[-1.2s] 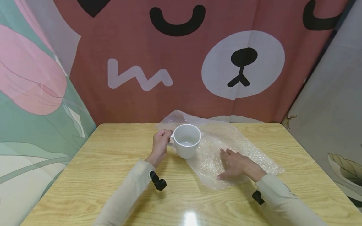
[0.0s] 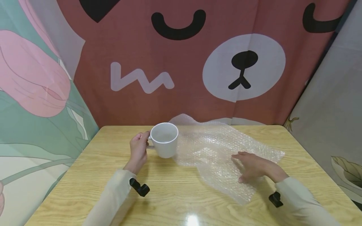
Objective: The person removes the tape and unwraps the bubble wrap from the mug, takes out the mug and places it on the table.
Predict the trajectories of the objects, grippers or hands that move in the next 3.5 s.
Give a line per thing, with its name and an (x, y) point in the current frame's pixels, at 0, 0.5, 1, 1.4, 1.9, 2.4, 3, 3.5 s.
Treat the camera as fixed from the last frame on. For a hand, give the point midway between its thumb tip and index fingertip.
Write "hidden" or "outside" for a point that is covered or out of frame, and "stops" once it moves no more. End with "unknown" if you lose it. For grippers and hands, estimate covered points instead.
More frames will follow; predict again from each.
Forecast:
white mug: (165, 141) (152, 139) (141, 139) (136, 140) (134, 140) (136, 135) (138, 132) (137, 132)
clear bubble wrap sheet: (216, 153) (215, 154) (214, 155) (212, 158) (211, 159) (209, 159) (205, 159) (205, 161)
left hand: (148, 137) (136, 137) (125, 138) (120, 139) (120, 139) (123, 134) (125, 132) (125, 132)
right hand: (237, 169) (236, 169) (239, 174) (244, 175) (245, 174) (244, 174) (246, 173) (248, 175)

